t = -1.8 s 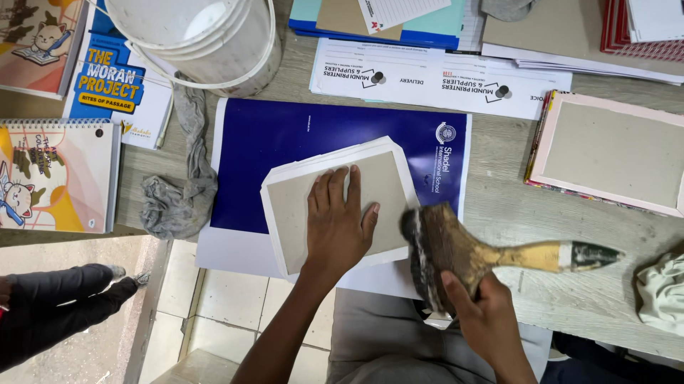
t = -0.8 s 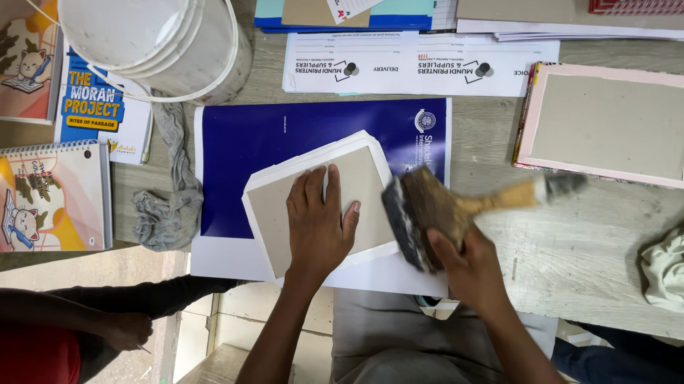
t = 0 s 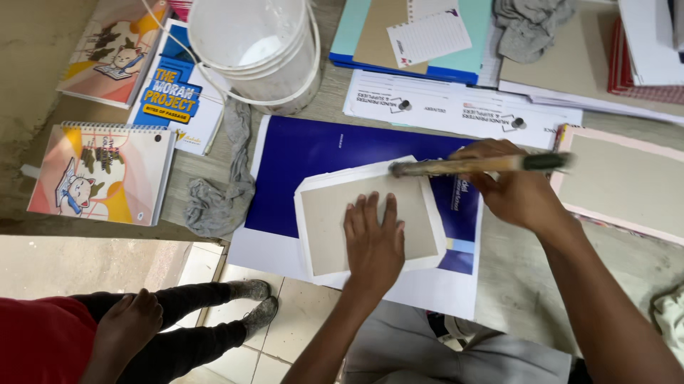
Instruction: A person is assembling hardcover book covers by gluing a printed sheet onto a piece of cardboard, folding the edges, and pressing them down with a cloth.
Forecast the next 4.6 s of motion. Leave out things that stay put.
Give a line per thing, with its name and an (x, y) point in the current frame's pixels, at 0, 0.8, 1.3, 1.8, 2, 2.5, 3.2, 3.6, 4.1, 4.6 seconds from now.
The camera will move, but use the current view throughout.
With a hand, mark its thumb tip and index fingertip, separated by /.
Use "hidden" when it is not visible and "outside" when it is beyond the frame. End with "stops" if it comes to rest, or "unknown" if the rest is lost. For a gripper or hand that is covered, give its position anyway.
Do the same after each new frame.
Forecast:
wide glue brush: (470, 165) (420, 140) (381, 149) (503, 278) (429, 300) (436, 313) (408, 310) (380, 312) (333, 319) (458, 218)
left hand: (403, 224)/(391, 198) (400, 226)/(390, 207) (401, 226)/(390, 207) (363, 261)/(370, 215) (358, 252)/(373, 218) (352, 247)/(373, 218) (351, 246)/(372, 220) (351, 247)/(373, 219) (350, 245)/(373, 219) (405, 256)/(373, 215)
right hand: (464, 178)/(460, 172) (422, 159)/(420, 152) (388, 169)/(389, 163) (503, 280)/(482, 258) (442, 290)/(414, 271) (457, 305)/(420, 284) (427, 302)/(398, 282) (407, 307)/(374, 284) (377, 309)/(339, 291) (455, 223)/(438, 214)

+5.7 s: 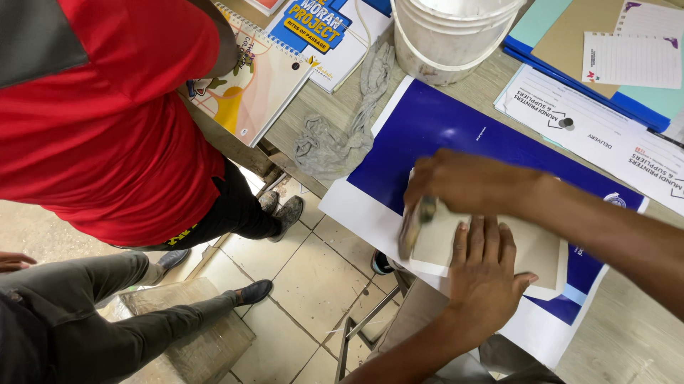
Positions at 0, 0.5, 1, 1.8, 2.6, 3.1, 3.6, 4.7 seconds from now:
wide glue brush: (415, 222) (409, 268) outside outside stops
cardboard cover with paper flaps: (486, 235) (486, 235) (486, 235) (486, 235) (488, 222) (611, 281) outside outside
pale green cloth: outside outside outside outside outside outside outside (618, 314)
left hand: (535, 275)/(504, 232) (533, 271)/(500, 224) (536, 271)/(503, 221) (548, 288)/(508, 225) (508, 286)/(513, 274) outside (636, 328)/(645, 319) outside
right hand: (453, 193)/(412, 210) (459, 220)/(422, 234) outside (609, 168)/(595, 173) (560, 302)/(560, 291) (636, 329)/(623, 318) outside outside

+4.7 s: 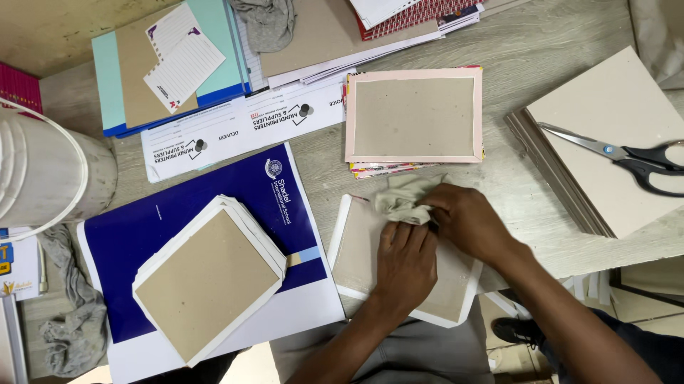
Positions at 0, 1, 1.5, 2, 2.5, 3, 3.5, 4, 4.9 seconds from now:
cardboard cover with paper flaps: (406, 258) (422, 277) (420, 277) (419, 276) (415, 276) (421, 278) (421, 278) (367, 270) (422, 265)
pale green cloth: (406, 198) (433, 221) (464, 223) (435, 217) (402, 201) (578, 192) (505, 185) (527, 207) (546, 205)
left hand: (425, 238)/(432, 236) (437, 263)/(418, 242) (432, 259)/(404, 223) (420, 253)/(400, 234) (416, 250)/(400, 242) (422, 260)/(405, 247) (401, 325)/(403, 322) (345, 312)/(348, 286) (374, 230)/(382, 204)
right hand: (442, 216)/(428, 208) (464, 240)/(457, 242) (477, 251)/(466, 247) (454, 245)/(447, 235) (422, 227)/(422, 226) (572, 233)/(581, 208) (484, 228)/(505, 207) (532, 244)/(543, 247) (465, 244)/(465, 225)

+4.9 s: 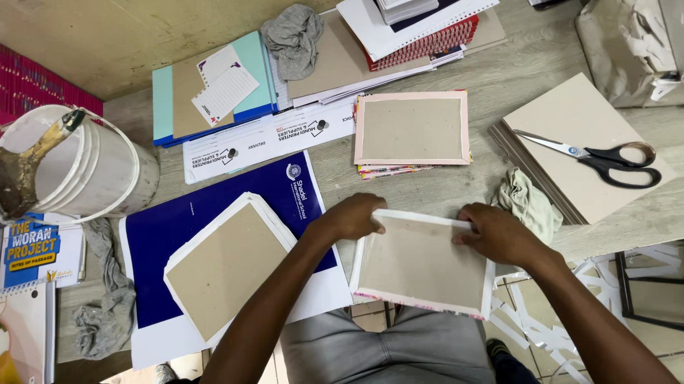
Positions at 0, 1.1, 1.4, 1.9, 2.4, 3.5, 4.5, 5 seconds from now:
cardboard cover with paper flaps: (424, 263) (416, 251) (415, 251) (416, 255) (414, 261) (412, 261) (414, 282) (426, 294)
pale green cloth: (528, 205) (429, 198) (437, 207) (461, 194) (451, 208) (397, 185) (504, 215) (504, 215)
left hand: (382, 228)/(390, 208) (422, 238)/(432, 230) (423, 235)/(430, 231) (424, 238)/(428, 207) (435, 250)/(411, 218) (424, 244)/(405, 236) (384, 311)/(390, 311) (413, 320)/(421, 328)
right hand: (462, 241)/(461, 225) (450, 226)/(442, 221) (457, 229)/(448, 230) (483, 223)/(476, 209) (462, 242)/(454, 239) (409, 216)/(417, 222) (403, 259)/(411, 227) (408, 246)/(407, 245)

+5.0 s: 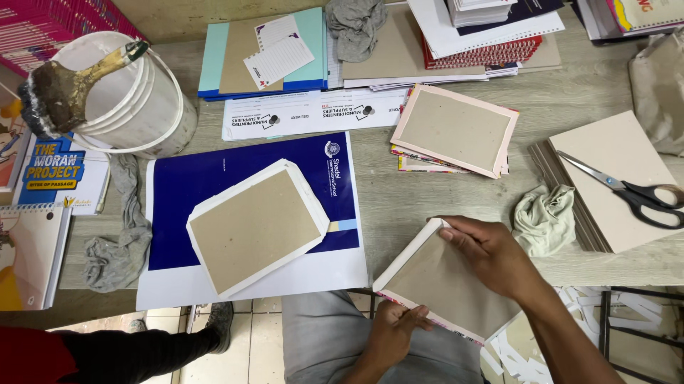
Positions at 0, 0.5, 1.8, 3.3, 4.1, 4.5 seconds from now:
cardboard cover with paper flaps: (449, 283) (441, 285) (479, 302) (416, 293) (399, 264) (430, 285)
left hand: (427, 308)/(432, 318) (419, 305)/(422, 317) (452, 273)/(448, 272) (412, 271)/(421, 267) (365, 203)/(348, 235) (402, 208)/(375, 223)
right hand: (445, 232)/(442, 231) (458, 245)/(488, 273) (457, 283)/(452, 284) (430, 263)/(426, 261) (490, 228)/(454, 240) (487, 236)/(484, 255)

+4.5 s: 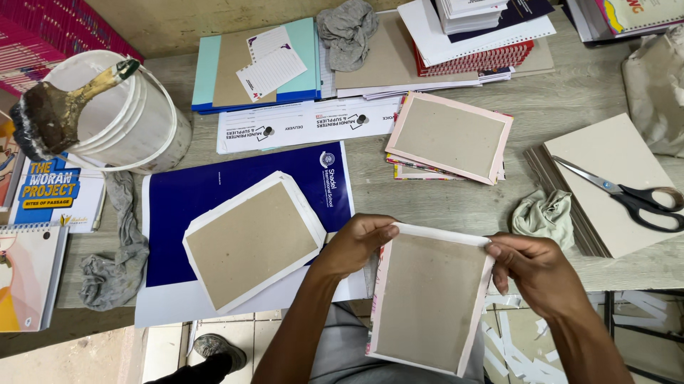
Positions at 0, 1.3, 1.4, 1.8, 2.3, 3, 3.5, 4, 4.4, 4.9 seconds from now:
cardboard cover with paper flaps: (430, 299) (419, 263) (423, 266) (418, 267) (423, 271) (421, 272) (418, 274) (424, 277) (462, 303) (457, 328)
pale green cloth: (543, 218) (543, 218) (543, 218) (443, 195) (406, 187) (452, 203) (543, 238) (535, 236) stops
left hand: (398, 222)/(372, 238) (429, 232)/(440, 217) (427, 232)/(438, 219) (426, 240)/(435, 233) (423, 238)/(434, 238) (423, 238)/(434, 236) (404, 237)/(415, 224) (393, 317)/(392, 306) (421, 316)/(408, 318) (408, 279)/(413, 287)
right hand: (486, 247)/(484, 266) (467, 252)/(478, 232) (509, 248)/(516, 223) (444, 224)/(440, 219) (411, 208)/(407, 206) (456, 236)/(451, 231) (550, 265)/(581, 230) (553, 263)/(558, 224) (435, 299)/(423, 277) (425, 288)/(428, 294)

